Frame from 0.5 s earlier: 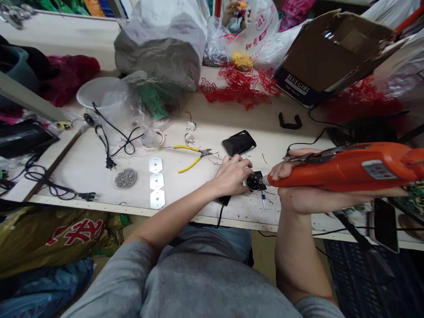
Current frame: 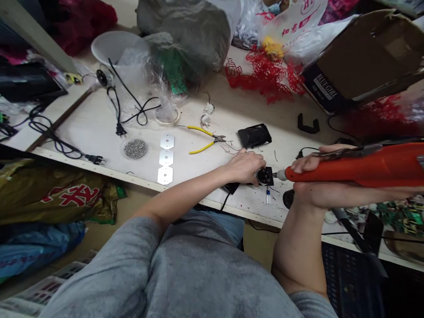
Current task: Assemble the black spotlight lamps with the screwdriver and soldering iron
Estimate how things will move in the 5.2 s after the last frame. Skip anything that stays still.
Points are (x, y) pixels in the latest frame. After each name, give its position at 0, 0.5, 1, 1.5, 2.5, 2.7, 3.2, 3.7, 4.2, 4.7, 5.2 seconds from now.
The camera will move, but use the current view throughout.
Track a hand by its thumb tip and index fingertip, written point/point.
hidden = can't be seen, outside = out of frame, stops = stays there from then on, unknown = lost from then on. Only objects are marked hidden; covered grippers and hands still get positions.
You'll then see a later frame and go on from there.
orange electric screwdriver: (358, 167) (362, 166) (378, 166) (354, 149) (375, 151) stops
black spotlight housing: (231, 187) (231, 187) (231, 187) (231, 187) (233, 176) (234, 176) (234, 174) (231, 174) (230, 173) (229, 176) (223, 182)
small round motor with black disc: (264, 176) (265, 176) (264, 176) (264, 176) (265, 175) (265, 174) (254, 178) (247, 176) (253, 176) (248, 174) (233, 175)
small circuit board with yellow transformer: hidden hidden hidden hidden (233, 179) (234, 178) (237, 183) (240, 189) (243, 196) (250, 200) (241, 194)
left hand: (257, 183)/(260, 170) (256, 184)/(259, 170) (256, 184)/(259, 170) (255, 186)/(261, 171) (238, 199)/(236, 168) (236, 197)/(234, 170) (241, 192)/(243, 173) (237, 191)/(234, 179) (232, 194)/(232, 185) (229, 190)/(229, 166) (224, 192)/(226, 173)
right hand: outside/(319, 153) outside/(318, 149) outside/(321, 153) (392, 156)/(338, 138) (262, 183)/(265, 188) (264, 182)/(266, 185) (259, 187)/(261, 188) (254, 186)/(253, 187) (254, 181)/(256, 184) (253, 178)/(259, 181) (238, 177)/(242, 177)

